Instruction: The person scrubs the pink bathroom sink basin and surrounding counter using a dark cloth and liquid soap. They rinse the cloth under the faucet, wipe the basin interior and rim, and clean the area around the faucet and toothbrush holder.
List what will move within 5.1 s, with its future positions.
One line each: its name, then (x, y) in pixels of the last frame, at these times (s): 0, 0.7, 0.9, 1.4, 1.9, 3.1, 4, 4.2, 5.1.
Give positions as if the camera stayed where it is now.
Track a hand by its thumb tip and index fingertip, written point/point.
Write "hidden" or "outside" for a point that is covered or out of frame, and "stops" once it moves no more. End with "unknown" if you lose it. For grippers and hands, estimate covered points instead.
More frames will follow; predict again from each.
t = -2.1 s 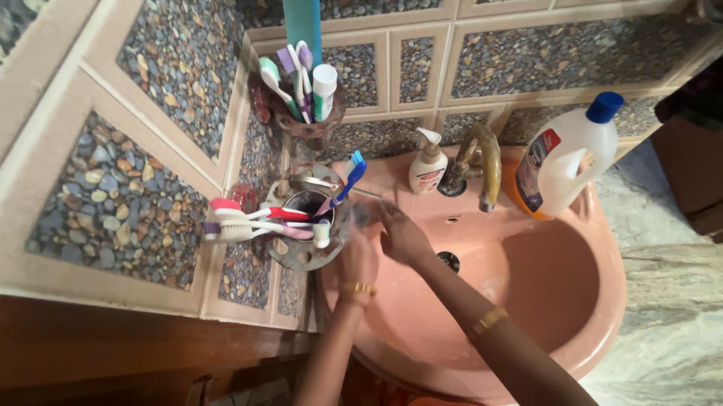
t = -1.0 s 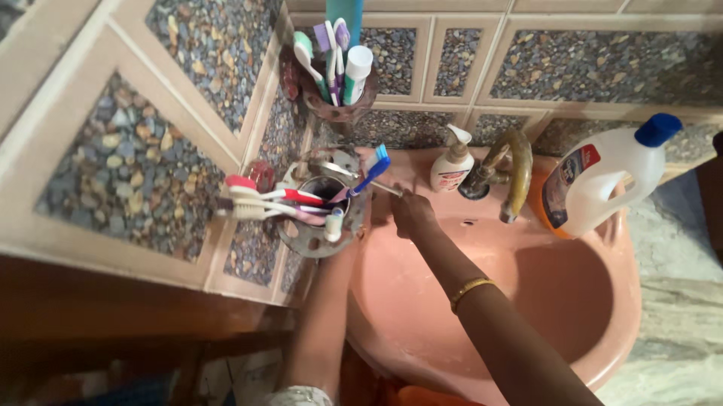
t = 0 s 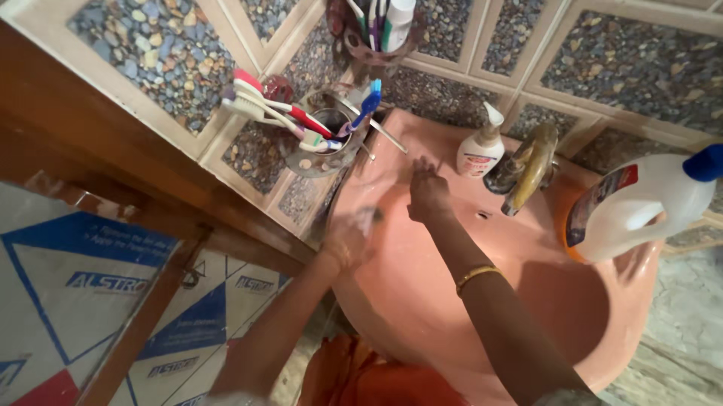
dark scrubbing cloth: (367, 218) (347, 196) (328, 234) (348, 191) (374, 172) hidden (360, 221) (369, 201) (364, 273)
left hand: (369, 260)/(356, 236) (363, 231)/(355, 192) (360, 272)/(352, 233) (375, 232)/(367, 190) (385, 203)/(388, 170) (402, 199)/(392, 162) (375, 256)/(371, 226) (380, 242)/(367, 213) (336, 284)/(335, 284)
right hand: (411, 208)/(420, 160) (418, 207)/(420, 161) (419, 205)/(421, 161) (422, 204)/(420, 161) (422, 203)/(421, 160) (423, 201)/(424, 163) (431, 201)/(426, 159) (427, 203)/(424, 165) (389, 264)/(388, 259)

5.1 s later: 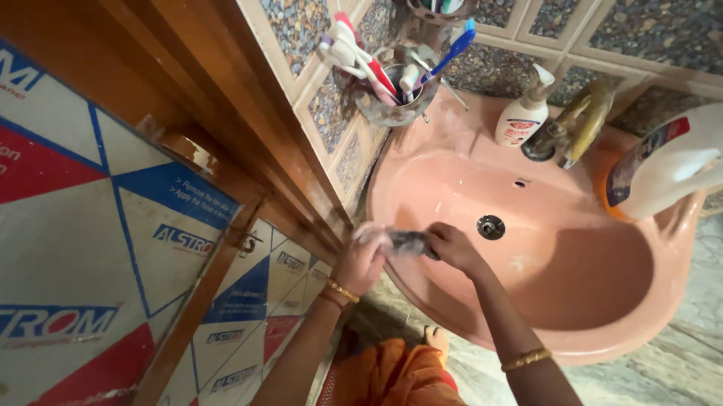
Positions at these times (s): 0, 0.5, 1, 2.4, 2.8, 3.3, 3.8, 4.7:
dark scrubbing cloth: (408, 242) (394, 270) (375, 262) (381, 276) (519, 348) (494, 324) (554, 351) (596, 343)
left hand: (385, 250)/(383, 250) (404, 232)/(406, 223) (398, 231)/(404, 223) (400, 235)/(399, 223) (406, 246)/(398, 226) (404, 250)/(401, 233) (410, 250)/(407, 231) (505, 331)/(488, 325)
right hand: (429, 236)/(427, 233) (401, 287)/(411, 247) (374, 263)/(390, 246) (381, 294)/(401, 262) (510, 356)/(527, 335) (484, 310)/(501, 303) (539, 346)/(556, 326) (568, 330)/(625, 362)

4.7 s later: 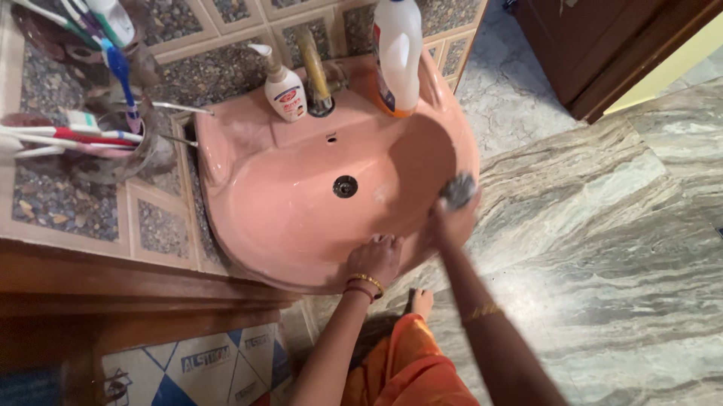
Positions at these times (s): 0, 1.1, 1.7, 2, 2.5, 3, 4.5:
dark scrubbing cloth: (458, 191) (442, 139) (439, 123) (452, 140) (454, 185) (454, 147) (438, 236)
left hand: (399, 239)/(391, 246) (413, 231)/(408, 235) (418, 231)/(412, 234) (421, 226)/(414, 233) (413, 216)/(407, 221) (412, 219)/(409, 221) (425, 246)/(417, 215)
right hand: (437, 199)/(481, 186) (438, 155)/(461, 124) (432, 140)/(463, 102) (444, 156)/(469, 124) (440, 192)/(476, 166) (444, 166)/(471, 137) (432, 246)/(430, 225)

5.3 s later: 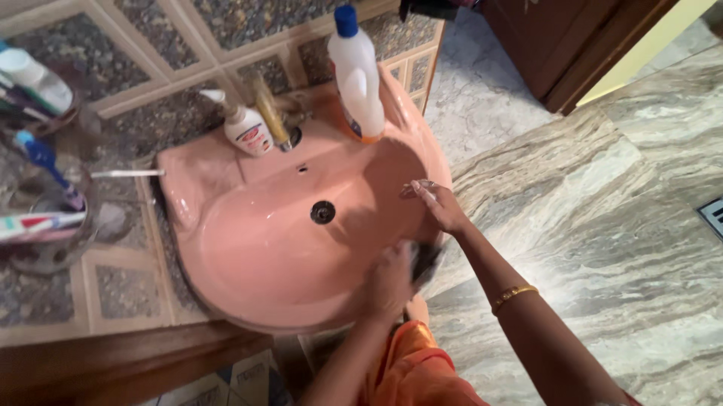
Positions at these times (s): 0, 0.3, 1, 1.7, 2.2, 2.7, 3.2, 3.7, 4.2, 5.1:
dark scrubbing cloth: (423, 263) (362, 305) (373, 297) (418, 269) (306, 313) (261, 303) (297, 293) (260, 276) (282, 292) (291, 298)
left hand: (418, 278)/(401, 249) (367, 321)/(351, 288) (366, 322)/(356, 280) (416, 282)/(398, 259) (293, 304)/(286, 289) (279, 307)/(274, 306) (308, 287)/(306, 278) (283, 285)/(271, 287) (287, 288)/(280, 297) (288, 282)/(277, 294)
right hand: (415, 184)/(407, 194) (399, 206)/(403, 220) (387, 224)/(398, 223) (384, 227)/(397, 229) (382, 230)/(396, 231) (366, 262)/(381, 256) (354, 272)/(372, 275) (361, 270)/(378, 271) (329, 203)/(333, 169) (296, 179)/(298, 182)

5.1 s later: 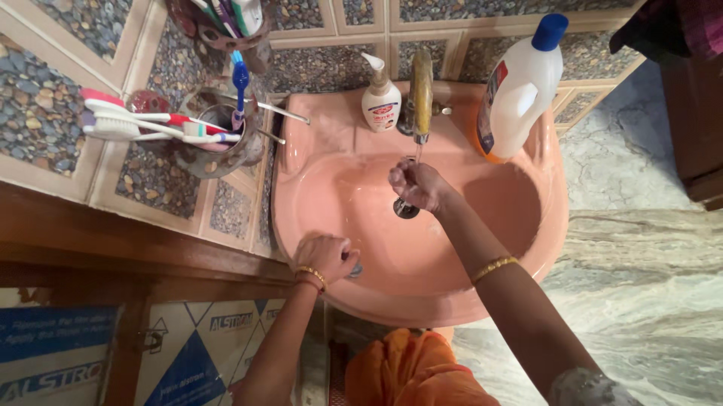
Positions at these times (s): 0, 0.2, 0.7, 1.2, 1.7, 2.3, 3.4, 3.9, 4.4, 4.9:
dark scrubbing cloth: (351, 267) (351, 268) (350, 268) (348, 271) (350, 269) (429, 287) (340, 263) (379, 283) stops
left hand: (356, 251)/(341, 257) (356, 252)/(341, 256) (354, 251)/(340, 255) (349, 255)/(336, 260) (353, 252)/(341, 253) (418, 279)/(408, 274) (366, 274)/(354, 278) (394, 283)/(377, 288) stops
right hand: (403, 161)/(404, 165) (395, 181)/(396, 189) (422, 192)/(419, 184) (446, 79)/(439, 80) (442, 106)/(446, 89) (435, 242)/(432, 238) (467, 168)/(469, 136) (443, 134)/(441, 124) (415, 205)/(413, 204) (422, 129)/(428, 123)

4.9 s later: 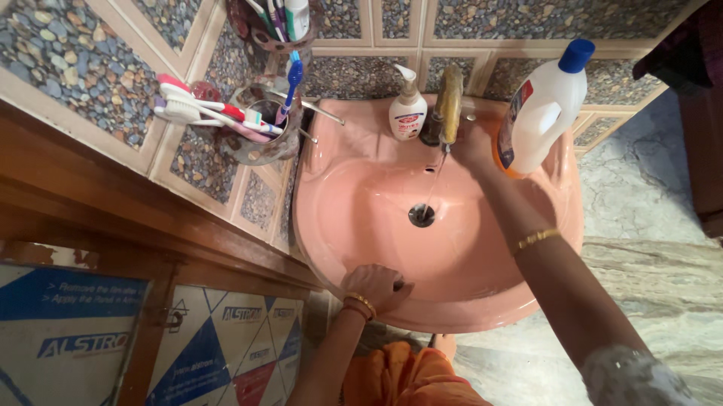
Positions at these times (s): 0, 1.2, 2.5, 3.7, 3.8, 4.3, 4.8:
dark scrubbing cloth: (398, 284) (349, 263) (367, 263) (491, 250) (429, 259) (490, 291) (524, 295)
left hand: (411, 285)/(394, 289) (372, 294)/(375, 285) (397, 290)/(386, 284) (494, 276)/(498, 269) (451, 268)/(455, 261) (459, 305)/(467, 298) (513, 320)/(519, 312)
right hand: (447, 140)/(453, 134) (489, 260)/(492, 258) (504, 255)/(504, 262) (559, 224)/(555, 216) (558, 223)/(553, 216) (556, 226)/(552, 226) (562, 239)/(550, 237)

